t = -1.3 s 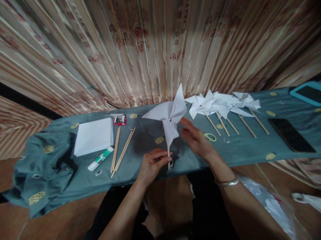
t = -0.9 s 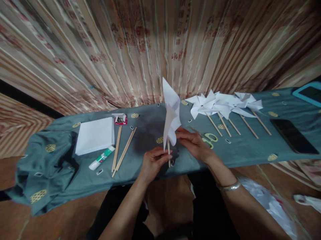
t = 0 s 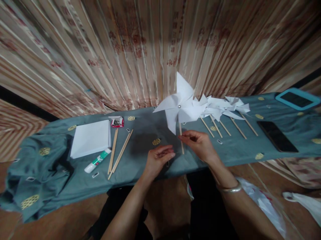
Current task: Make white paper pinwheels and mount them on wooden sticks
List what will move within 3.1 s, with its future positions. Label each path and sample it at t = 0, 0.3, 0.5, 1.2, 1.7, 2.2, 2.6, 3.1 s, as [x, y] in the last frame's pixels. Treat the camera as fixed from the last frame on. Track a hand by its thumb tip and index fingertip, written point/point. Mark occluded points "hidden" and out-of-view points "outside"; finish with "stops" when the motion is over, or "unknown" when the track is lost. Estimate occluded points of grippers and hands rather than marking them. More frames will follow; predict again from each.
white paper pinwheel on a wooden stick: [179, 109] [194, 100] [192, 106] [190, 110] [187, 112] stops
left hand: [176, 154]/[173, 148] [172, 153]/[170, 148] [171, 154]/[170, 148] [169, 154]/[168, 149] [144, 144]/[148, 149] [136, 146]/[140, 144] [132, 147]/[135, 142] [133, 148]/[136, 143]
right hand: [179, 137]/[179, 139] [201, 122]/[200, 123] [202, 122]/[202, 123] [197, 123]/[201, 124] [139, 134]/[137, 133] [106, 146]/[104, 142] [104, 150]/[103, 143] [103, 150]/[104, 145]

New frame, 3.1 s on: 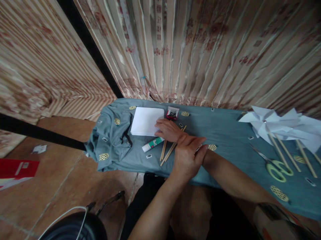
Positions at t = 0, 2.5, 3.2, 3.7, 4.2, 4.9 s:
square white paper sheet: [147, 122] [149, 120] [149, 120] [149, 120] [177, 117] [212, 160]
left hand: [207, 145]/[207, 140] [155, 131]/[157, 129] [152, 133]/[152, 125] [150, 133]/[147, 122] [154, 132]/[149, 121] [205, 172]/[217, 169]

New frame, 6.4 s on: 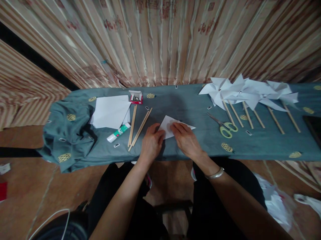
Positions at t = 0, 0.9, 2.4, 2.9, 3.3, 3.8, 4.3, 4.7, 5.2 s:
square white paper sheet: [172, 127] [172, 129] [185, 134] [178, 131] [180, 134] [181, 138] [178, 132] [178, 129] [176, 129]
left hand: [161, 135]/[165, 132] [155, 147]/[160, 140] [173, 134]/[165, 117] [167, 135]/[154, 115] [160, 141]/[173, 132] [162, 142]/[171, 138] [168, 138]/[169, 139] [167, 131]/[166, 122] [182, 149]/[185, 137]
right hand: [175, 134]/[169, 127] [181, 142]/[173, 133] [209, 129]/[210, 115] [185, 156]/[170, 149] [191, 146]/[184, 143] [194, 150]/[187, 148] [194, 137]/[190, 138] [191, 130]/[189, 132] [190, 129]/[188, 132]

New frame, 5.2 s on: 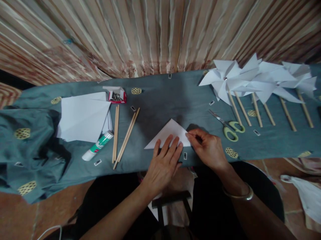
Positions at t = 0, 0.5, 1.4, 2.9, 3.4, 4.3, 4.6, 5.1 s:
square white paper sheet: [171, 135] [171, 134] [172, 134] [174, 138] [171, 140] [177, 155] [178, 167] [176, 146]
left hand: [180, 161]/[183, 145] [181, 160]/[182, 143] [181, 160]/[182, 142] [158, 169]/[152, 150] [156, 154]/[150, 135] [146, 156]/[150, 142] [143, 154]/[152, 142] [143, 154]/[149, 140]
right hand: [188, 135]/[186, 137] [188, 133]/[186, 136] [191, 134]/[190, 133] [204, 156]/[199, 146] [190, 143]/[189, 127] [201, 179]/[192, 172] [203, 178]/[195, 171] [198, 151]/[195, 142]

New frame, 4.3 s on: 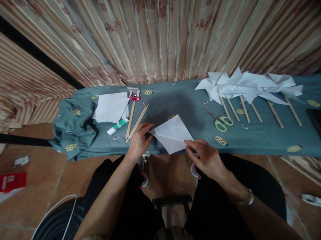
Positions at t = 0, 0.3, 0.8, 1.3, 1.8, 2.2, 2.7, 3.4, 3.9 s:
square white paper sheet: [173, 134] [173, 143] [173, 130] [174, 130] [172, 131] stops
left hand: [150, 135]/[154, 126] [148, 134]/[156, 126] [148, 133]/[153, 125] [152, 136]/[154, 134] [150, 134]/[153, 135] [150, 134]/[153, 135] [154, 134]/[154, 134] [153, 133]/[153, 135] [152, 133]/[151, 133]
right hand: [188, 149]/[182, 144] [191, 149]/[185, 145] [190, 134]/[188, 128] [183, 127]/[185, 122] [179, 126]/[180, 120] stops

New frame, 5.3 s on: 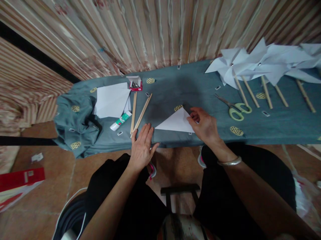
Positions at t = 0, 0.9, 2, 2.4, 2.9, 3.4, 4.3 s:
square white paper sheet: [178, 122] [188, 121] [185, 82] [164, 81] [166, 74] [181, 83] [159, 79]
green-handled scissors: [235, 109] [235, 109] [224, 123] [222, 106] [193, 89] [214, 83] [187, 116]
left hand: [159, 143]/[156, 128] [181, 126]/[178, 121] [181, 94]/[174, 94] [162, 93]/[157, 92] [168, 90]/[164, 90] [173, 86]/[170, 88] [152, 86]/[148, 83]
right hand: [188, 118]/[188, 110] [209, 130]/[198, 125] [228, 129]/[228, 121] [225, 112]/[216, 107] [182, 93]/[186, 84] [197, 86]/[199, 86] [181, 118]/[177, 116]

